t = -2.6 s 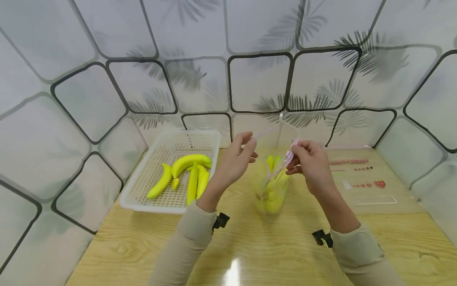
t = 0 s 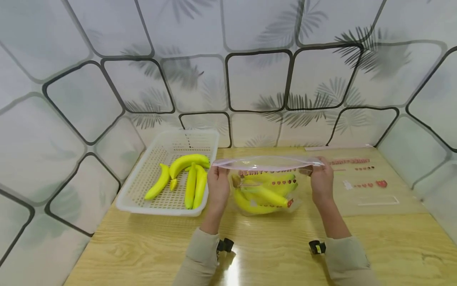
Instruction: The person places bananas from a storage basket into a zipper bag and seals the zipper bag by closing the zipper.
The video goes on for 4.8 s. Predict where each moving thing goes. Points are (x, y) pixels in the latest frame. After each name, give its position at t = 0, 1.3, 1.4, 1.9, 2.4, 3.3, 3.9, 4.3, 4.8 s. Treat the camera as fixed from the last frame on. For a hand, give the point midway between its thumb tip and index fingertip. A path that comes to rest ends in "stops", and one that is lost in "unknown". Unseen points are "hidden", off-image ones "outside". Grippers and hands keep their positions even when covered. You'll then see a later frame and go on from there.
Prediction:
clear zipper bag filled with bananas: (266, 188) (268, 193) stops
right hand: (309, 159) (315, 158) (315, 159) (321, 158) (319, 156) (322, 158) (317, 158) stops

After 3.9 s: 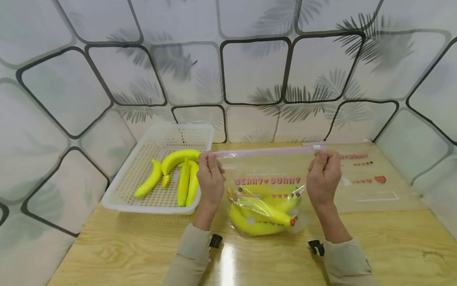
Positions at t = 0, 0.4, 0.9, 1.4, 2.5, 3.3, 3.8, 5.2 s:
left hand: (215, 156) (214, 156) (229, 154) (302, 152) (305, 152) (296, 157) (291, 157) (277, 158)

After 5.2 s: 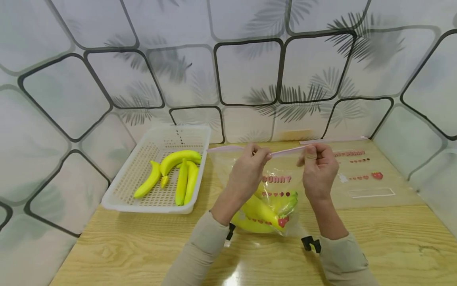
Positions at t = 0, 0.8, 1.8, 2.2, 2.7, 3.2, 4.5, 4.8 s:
clear zipper bag filled with bananas: (264, 195) (262, 194) (261, 193) (262, 192) (263, 190) (263, 188) (272, 160) (269, 162)
left hand: (271, 156) (255, 155) (222, 155) (214, 153) (216, 154) (216, 154) (254, 179) (251, 177)
right hand: (307, 147) (310, 146) (312, 146) (317, 145) (306, 145) (287, 182) (292, 168) (278, 176)

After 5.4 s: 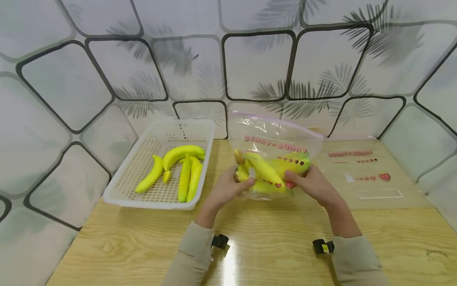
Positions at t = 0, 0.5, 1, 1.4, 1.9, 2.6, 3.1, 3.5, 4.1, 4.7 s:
clear zipper bag filled with bananas: (273, 160) (270, 166) (261, 168) (265, 168) (262, 166) (259, 166) (260, 165) (261, 167) stops
left hand: (251, 175) (249, 173) (236, 166) (254, 172) (255, 176) (265, 175) (271, 179) (275, 183) (273, 182) (266, 171)
right hand: (285, 167) (288, 165) (277, 166) (278, 180) (280, 172) (280, 174) (281, 175) (278, 176) (282, 182) (289, 177)

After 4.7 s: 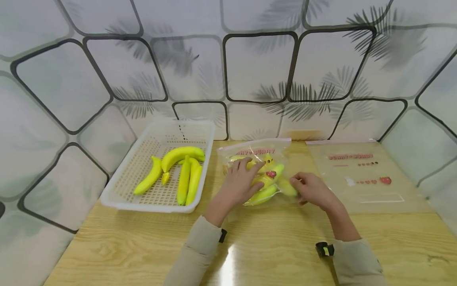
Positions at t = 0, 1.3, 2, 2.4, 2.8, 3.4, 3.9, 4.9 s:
left hand: (266, 174) (237, 174) (235, 169) (239, 176) (236, 171) (245, 174) (245, 165) (248, 173)
right hand: (289, 180) (291, 176) (289, 177) (285, 177) (290, 165) (266, 169) (266, 168) (270, 173)

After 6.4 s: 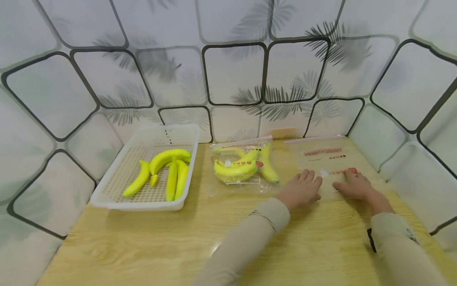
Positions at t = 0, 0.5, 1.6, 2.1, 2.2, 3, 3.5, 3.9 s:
empty clear zipper bag with pink print: (334, 166) (329, 170) (327, 175) stops
left hand: (320, 188) (320, 193) (321, 198) (315, 193) (312, 191) (323, 208) stops

